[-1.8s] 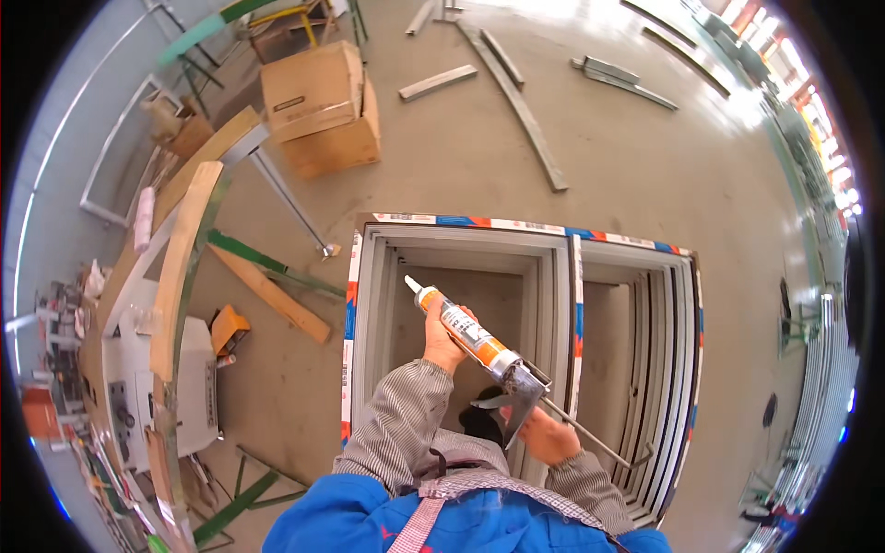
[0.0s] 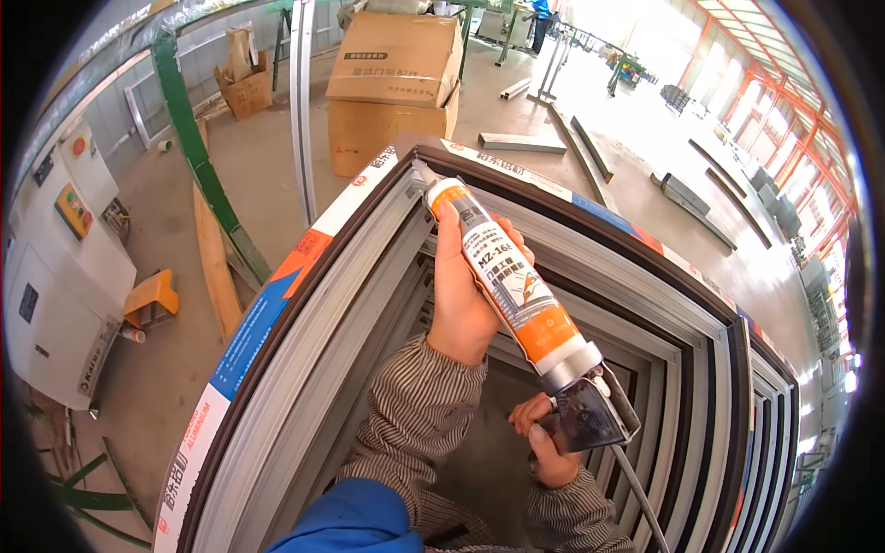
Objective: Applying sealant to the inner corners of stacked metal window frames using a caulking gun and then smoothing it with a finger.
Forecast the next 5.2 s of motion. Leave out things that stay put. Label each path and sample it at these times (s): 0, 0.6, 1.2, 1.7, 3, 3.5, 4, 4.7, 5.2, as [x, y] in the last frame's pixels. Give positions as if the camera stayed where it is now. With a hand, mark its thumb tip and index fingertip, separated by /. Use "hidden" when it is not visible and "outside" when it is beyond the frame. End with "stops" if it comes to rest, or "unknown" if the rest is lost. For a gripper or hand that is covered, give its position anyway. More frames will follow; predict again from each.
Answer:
caulking gun with orange and white sealant tube: [545, 333] [562, 319] [613, 358] [563, 327] [622, 370] [554, 336] [543, 330] [557, 320] [558, 359]
left hand: [438, 206]/[490, 219] [445, 207]/[506, 220] [509, 250]/[556, 267] [479, 223]/[516, 240] [502, 267]/[558, 277] [465, 253]/[498, 259] [460, 245]/[500, 262] [466, 255]/[520, 264] [482, 279]/[515, 292]
right hand: [526, 429]/[531, 417] [553, 425]/[558, 409] [599, 436]/[599, 412] [542, 393]/[542, 388] [618, 435]/[613, 417] [551, 400]/[547, 387] [543, 390]/[541, 388] [578, 401]/[586, 376] [554, 417]/[551, 402]

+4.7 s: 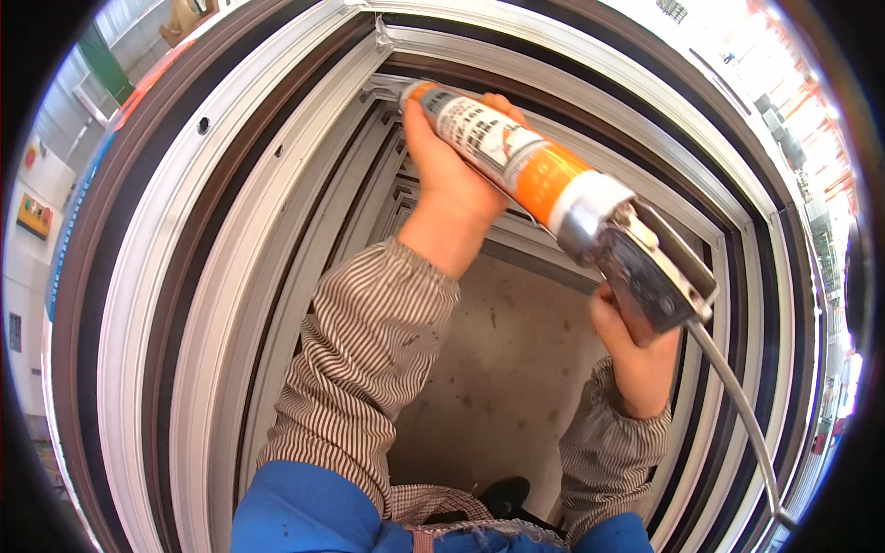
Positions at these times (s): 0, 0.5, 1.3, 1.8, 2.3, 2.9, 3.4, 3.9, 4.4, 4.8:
caulking gun with orange and white sealant tube: [552, 181] [557, 250] [516, 208] [512, 192] [562, 254] [505, 229] [515, 226] [521, 220] [524, 268] [491, 247]
left hand: [400, 102]/[483, 102] [436, 142]/[486, 160] [407, 112]/[451, 127] [401, 120]/[463, 129] [442, 153]/[492, 172] [417, 133]/[455, 153] [424, 138]/[462, 154] [438, 147]/[491, 163] [456, 181]/[481, 201] [441, 162]/[456, 179]
right hand: [595, 315]/[604, 274] [555, 337]/[550, 314] [516, 292]/[517, 289] [540, 288]/[545, 277] [557, 340]/[556, 313] [498, 305]/[498, 298] [516, 305]/[516, 298] [551, 314]/[556, 304] [528, 336]/[525, 326] [490, 313]/[490, 306]

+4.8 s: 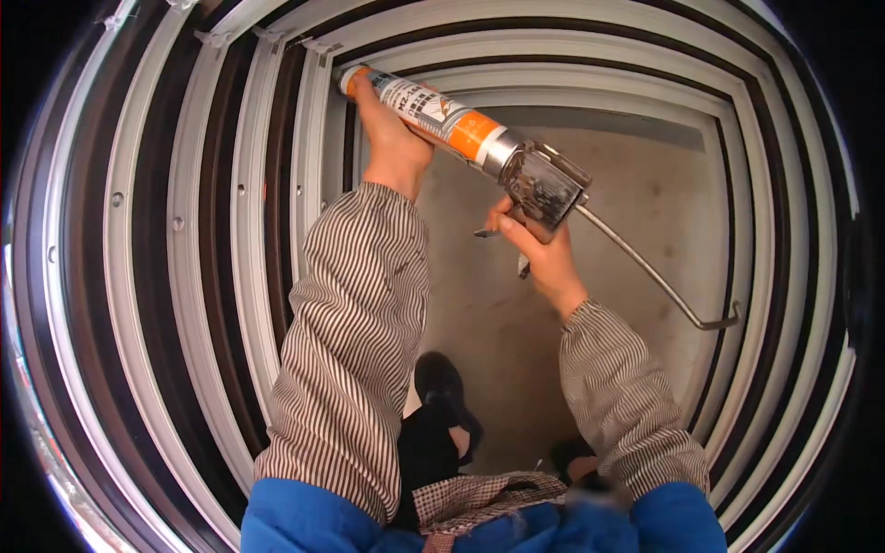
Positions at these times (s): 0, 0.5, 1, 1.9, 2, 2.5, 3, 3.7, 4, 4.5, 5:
caulking gun with orange and white sealant tube: [472, 134] [473, 129] [463, 137] [526, 140] [559, 159] [501, 160] [498, 157] [493, 139] [493, 139] [520, 161] [484, 155]
left hand: [359, 74]/[396, 79] [363, 65]/[413, 71] [357, 71]/[415, 71] [392, 74]/[445, 71] [416, 82]/[468, 85] [393, 92]/[439, 100] [385, 96]/[446, 102] [389, 101]/[450, 89] [405, 87]/[462, 82] [451, 91]/[470, 110] [414, 87]/[429, 105]
right hand: [503, 220]/[501, 210] [509, 218]/[510, 215] [521, 220]/[526, 214] [577, 253]/[577, 237] [589, 259]/[585, 243] [530, 245]/[531, 235] [531, 238]/[536, 232] [570, 218]/[577, 214] [609, 225]/[613, 209] [566, 242]/[564, 226] [520, 224]/[519, 217]

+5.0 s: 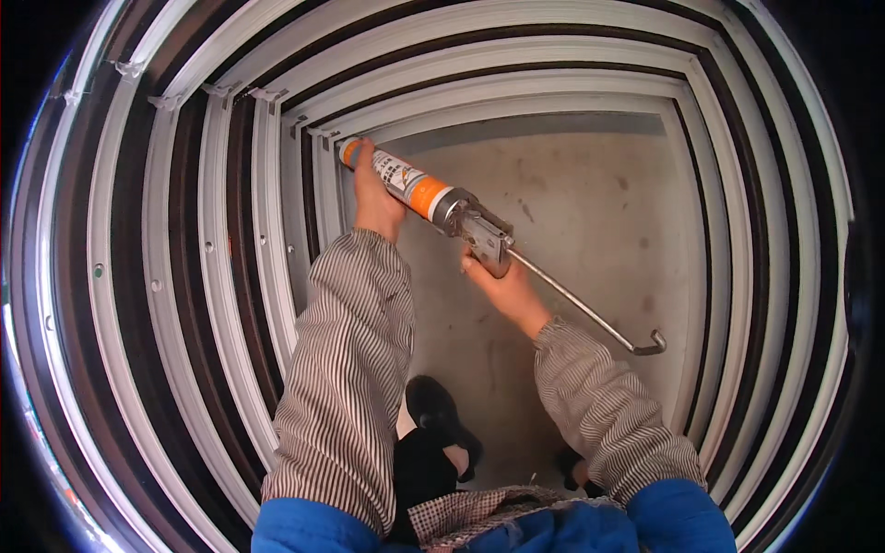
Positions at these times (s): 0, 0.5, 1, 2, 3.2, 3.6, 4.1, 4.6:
caulking gun with orange and white sealant tube: [429, 198] [429, 199] [391, 199] [659, 303] hidden hidden hidden hidden
left hand: [365, 137]/[381, 153] [370, 142]/[386, 157] [352, 156]/[383, 154] [673, 149]/[703, 232] [785, 393]/[826, 207] [772, 393]/[800, 252] [743, 422]/[812, 262] unknown
right hand: [464, 262]/[465, 255] [467, 263]/[471, 256] [484, 240]/[485, 233] [765, 65]/[722, 78] unknown

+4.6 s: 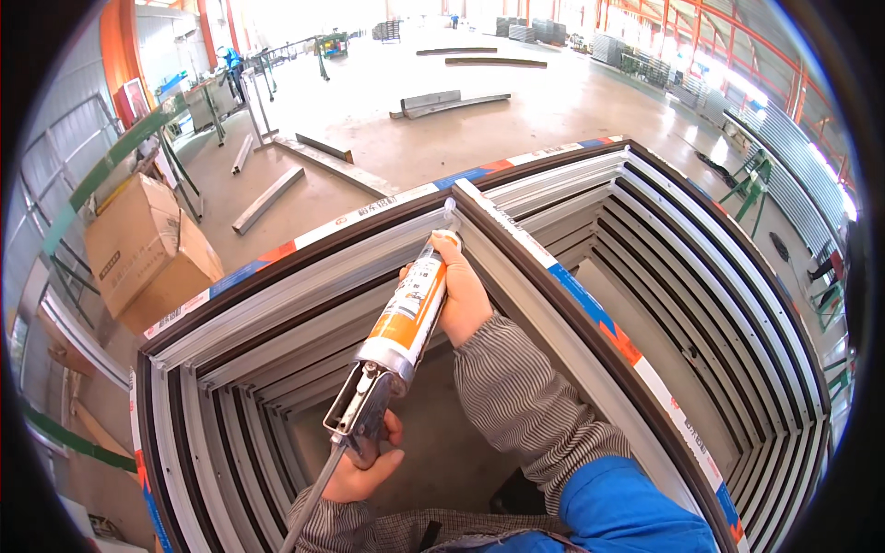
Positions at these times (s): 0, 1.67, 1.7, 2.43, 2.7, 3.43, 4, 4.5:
caulking gun with orange and white sealant tube: [394, 333] [445, 346] [445, 345] [443, 336] [435, 342] [432, 382] [439, 368] [435, 367]
left hand: [402, 458]/[395, 427] [450, 417]/[441, 407] [451, 416]/[442, 406] [446, 420]/[436, 411] [434, 431]/[423, 425] [445, 440]/[434, 435] [454, 431]/[441, 432] [442, 436]/[427, 442]
right hand: [435, 235]/[428, 249] [452, 244]/[440, 266] [451, 243]/[439, 265] [445, 248]/[437, 263] [447, 254]/[441, 263] [441, 287]/[431, 300] [443, 279]/[437, 288] [443, 284]/[438, 290]

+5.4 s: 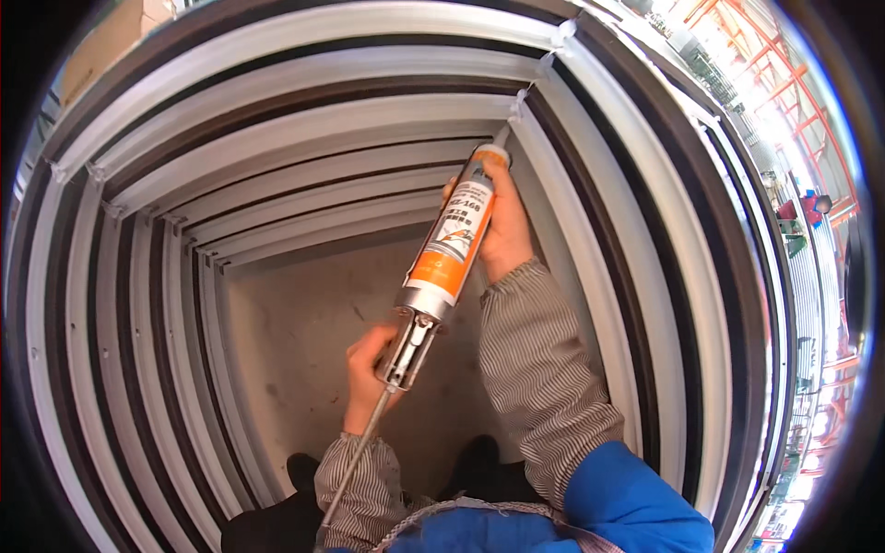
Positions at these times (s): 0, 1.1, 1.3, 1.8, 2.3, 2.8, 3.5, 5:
caulking gun with orange and white sealant tube: [437, 272] [466, 244] [462, 239] [456, 235] [453, 256] [470, 240] [465, 243] [458, 250]
left hand: [416, 356]/[402, 337] [431, 339]/[416, 338] [424, 344]/[410, 333] [437, 359]/[409, 347] [451, 332]/[435, 305] [456, 325]/[442, 300] [448, 336]/[432, 323] [458, 323]/[447, 315]
right hand: [488, 157]/[467, 168] [503, 140]/[483, 150] [506, 141]/[488, 150] [486, 146]/[465, 158] [490, 154]/[480, 159] [500, 147]/[483, 157] [492, 155]/[481, 161] [481, 159]/[473, 165]

